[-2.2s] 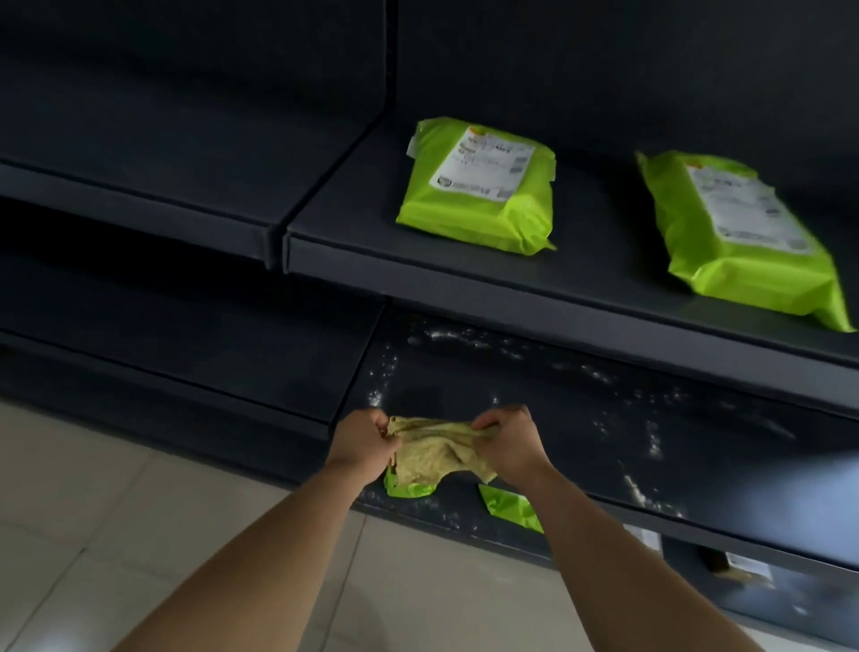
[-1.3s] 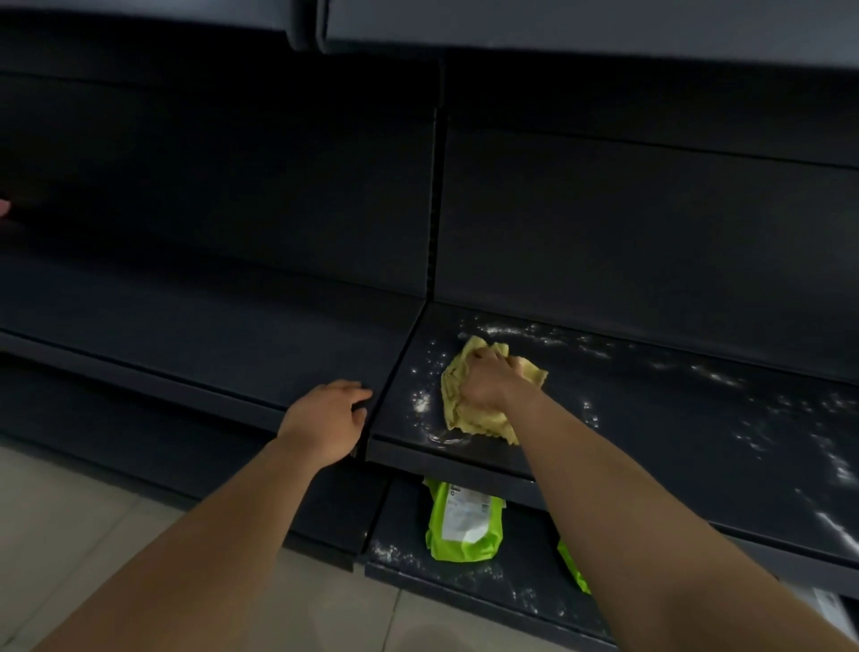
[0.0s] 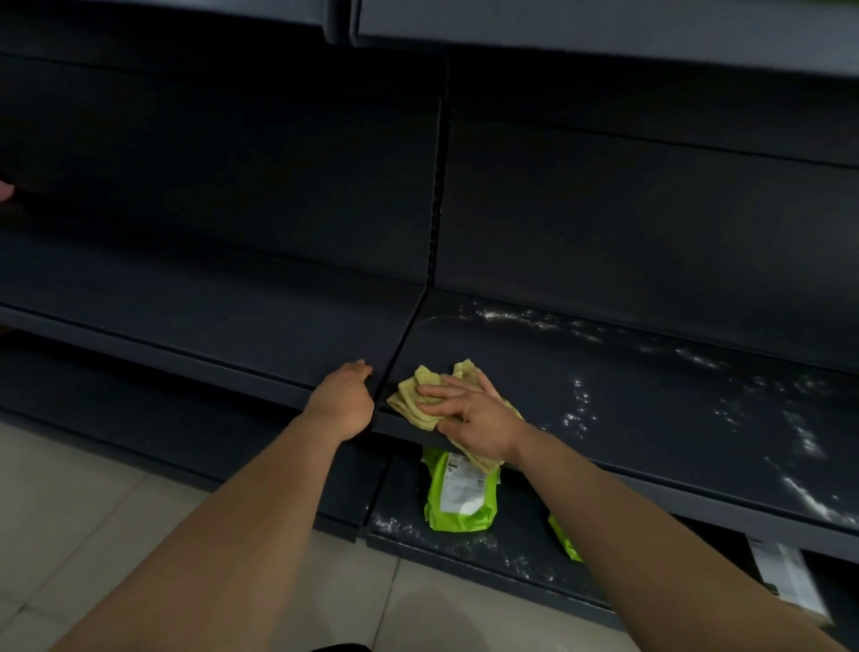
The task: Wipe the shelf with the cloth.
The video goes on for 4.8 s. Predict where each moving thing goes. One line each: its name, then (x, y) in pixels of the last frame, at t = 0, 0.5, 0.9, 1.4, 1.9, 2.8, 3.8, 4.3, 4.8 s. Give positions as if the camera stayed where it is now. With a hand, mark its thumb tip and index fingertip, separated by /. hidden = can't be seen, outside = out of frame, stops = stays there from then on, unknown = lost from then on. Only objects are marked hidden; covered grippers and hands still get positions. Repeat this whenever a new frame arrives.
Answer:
yellow cleaning cloth: (450, 406) (518, 400) (474, 359) (469, 335) (472, 311) (499, 343) (498, 353) (482, 383) (645, 426)
left hand: (358, 388)/(365, 358) (384, 379)/(381, 354) (386, 364)/(386, 341) (399, 346)/(400, 325) (399, 348)/(403, 314) (399, 358)/(402, 315) (403, 377)/(402, 358) (402, 390)/(401, 368) (417, 399)/(408, 385)
right hand: (438, 419)/(415, 401) (523, 405)/(487, 391) (476, 370)/(445, 347) (459, 342)/(434, 330) (449, 311)/(444, 294) (471, 352)/(472, 317) (471, 366)/(463, 331) (448, 392)/(447, 357) (597, 417)/(600, 391)

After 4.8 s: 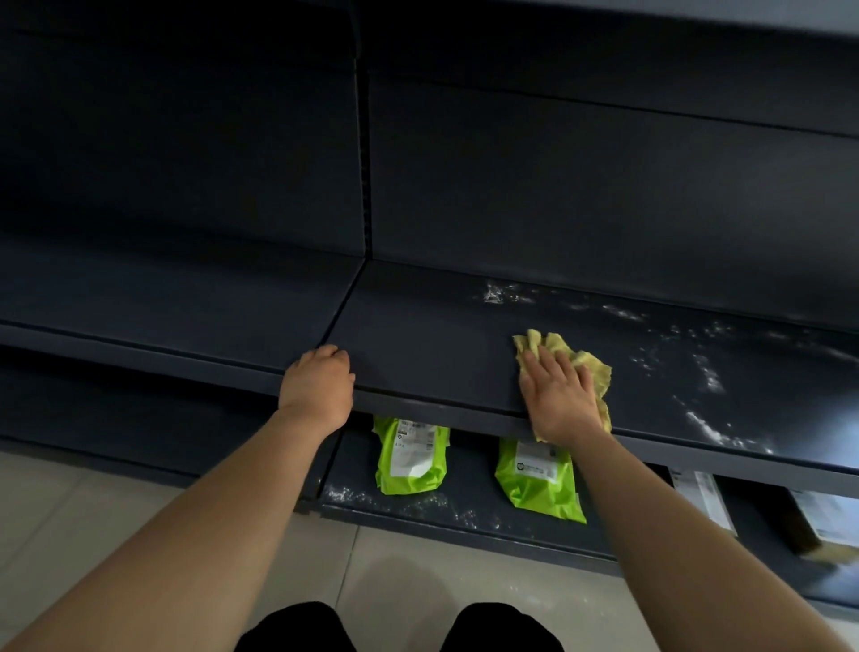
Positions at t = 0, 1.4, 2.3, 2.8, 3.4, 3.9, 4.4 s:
yellow cleaning cloth: (566, 376) (501, 386) (481, 318) (505, 289) (542, 319) (617, 366) (637, 375)
left hand: (349, 368)/(341, 355) (370, 375)/(364, 357) (416, 329)/(404, 306) (421, 314)/(418, 295) (417, 316)/(414, 296) (487, 352)/(484, 330) (491, 360)/(494, 326)
right hand: (523, 372)/(528, 349) (472, 396)/(457, 363) (463, 327)/(443, 308) (481, 291)/(479, 270) (504, 317)/(514, 298) (581, 372)/(587, 326) (612, 383)/(604, 347)

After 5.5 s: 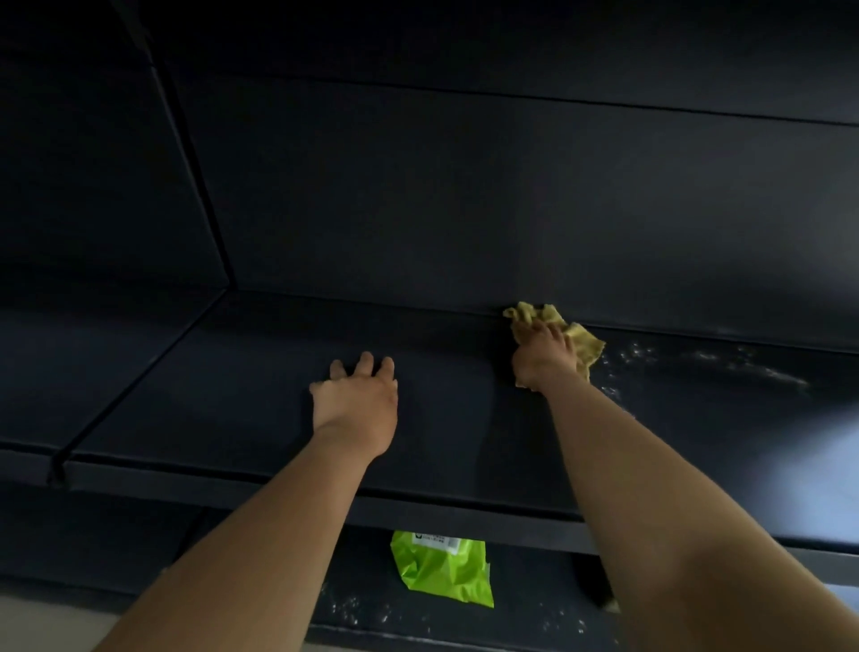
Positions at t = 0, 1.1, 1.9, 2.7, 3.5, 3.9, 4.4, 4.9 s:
yellow cleaning cloth: (556, 339) (555, 354) (551, 407) (657, 440) (648, 382) (603, 364) (667, 347) (669, 401)
left hand: (389, 385)/(387, 349) (380, 400)/(384, 349) (418, 419)/(416, 385) (497, 432)/(483, 406) (542, 400)/(522, 375) (542, 398)/(526, 370) (538, 397)/(524, 368) (538, 398)/(528, 375)
right hand: (525, 359)/(522, 317) (515, 366)/(520, 331) (509, 419)/(510, 369) (623, 457)/(601, 407) (624, 394)/(594, 356) (580, 378)/(554, 338) (633, 357)/(627, 320) (625, 406)/(627, 362)

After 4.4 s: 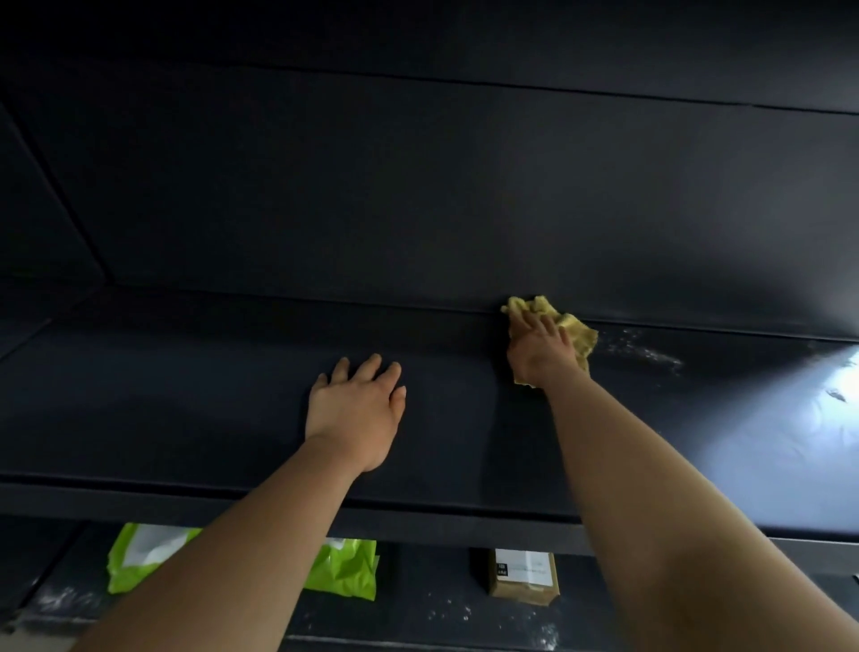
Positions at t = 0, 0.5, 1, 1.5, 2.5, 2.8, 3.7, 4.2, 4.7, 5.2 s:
yellow cleaning cloth: (550, 332) (536, 386) (591, 425) (714, 431) (607, 372) (677, 375) (717, 355) (666, 388) (716, 433) outside
left hand: (400, 386)/(397, 357) (399, 386)/(399, 363) (481, 424)/(464, 413) (502, 426)/(482, 390) (514, 396)/(509, 367) (524, 376)/(518, 352) (531, 373)/(519, 347) (528, 379)/(516, 357) (596, 442)/(575, 414) (660, 441)/(636, 410)
right hand: (516, 343)/(517, 305) (492, 392)/(500, 347) (548, 435)/(539, 386) (676, 451)/(653, 386) (590, 389)/(559, 345) (651, 390)/(628, 342) (675, 370)/(676, 323) (633, 403)/(625, 354) (670, 449)/(661, 389) outside/(850, 405)

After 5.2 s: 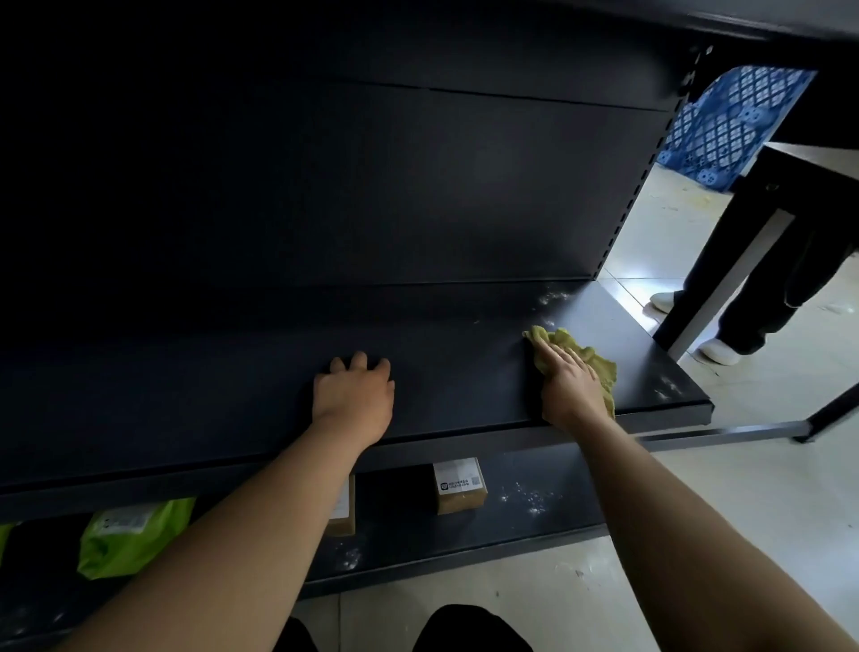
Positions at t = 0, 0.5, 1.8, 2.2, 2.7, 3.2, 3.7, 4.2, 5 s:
yellow cleaning cloth: (574, 364) (482, 330) (546, 304) (573, 289) (604, 303) (618, 340) (694, 359) (643, 353) (628, 303)
left hand: (389, 378)/(382, 356) (398, 366)/(396, 337) (487, 320)/(483, 305) (497, 317)/(498, 303) (489, 322)/(495, 303) (507, 347)/(515, 325) (531, 362)/(536, 339) (545, 348)/(537, 338) (550, 333)/(548, 315)
right hand: (552, 385)/(537, 329) (465, 349)/(445, 305) (522, 317)/(510, 283) (549, 306)/(540, 269) (577, 311)/(585, 278) (586, 348)/(582, 317) (697, 392)/(679, 362) (598, 348)/(594, 327) (599, 305)/(602, 295)

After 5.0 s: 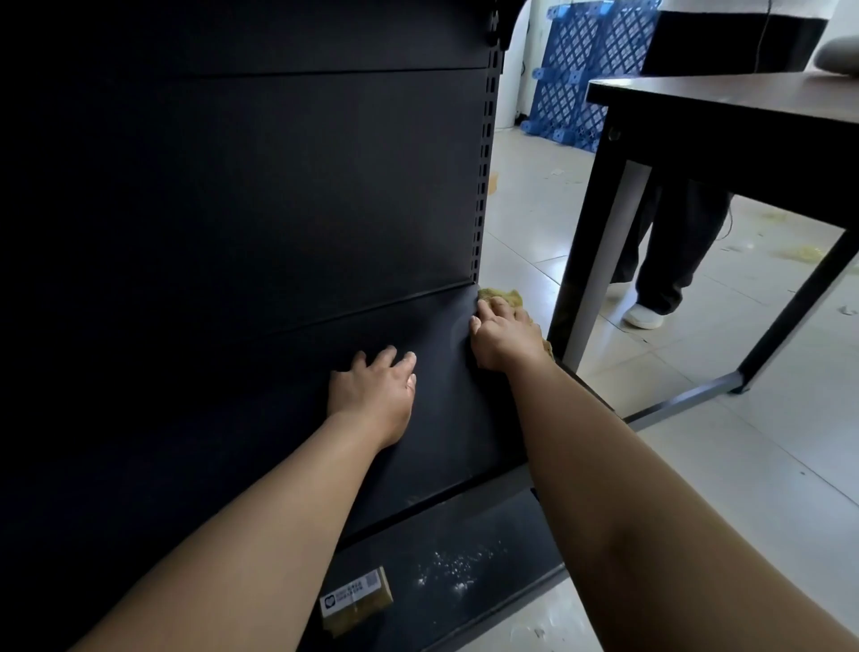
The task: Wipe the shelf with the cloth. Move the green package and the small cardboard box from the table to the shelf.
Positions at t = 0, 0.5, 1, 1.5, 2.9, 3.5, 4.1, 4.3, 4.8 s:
yellow cleaning cloth: (507, 307) (547, 334) (598, 371) (464, 391) (585, 402) (551, 393) stops
left hand: (412, 371)/(411, 345) (403, 388)/(402, 360) (377, 425)/(376, 384) (317, 462)/(310, 420) (397, 445)/(391, 420) (460, 406)/(457, 410) unknown
right hand: (474, 317)/(480, 302) (569, 383)/(567, 388) (606, 403)/(603, 354) (474, 408)/(452, 401) (570, 366)/(548, 340) (613, 397)/(607, 378) unknown

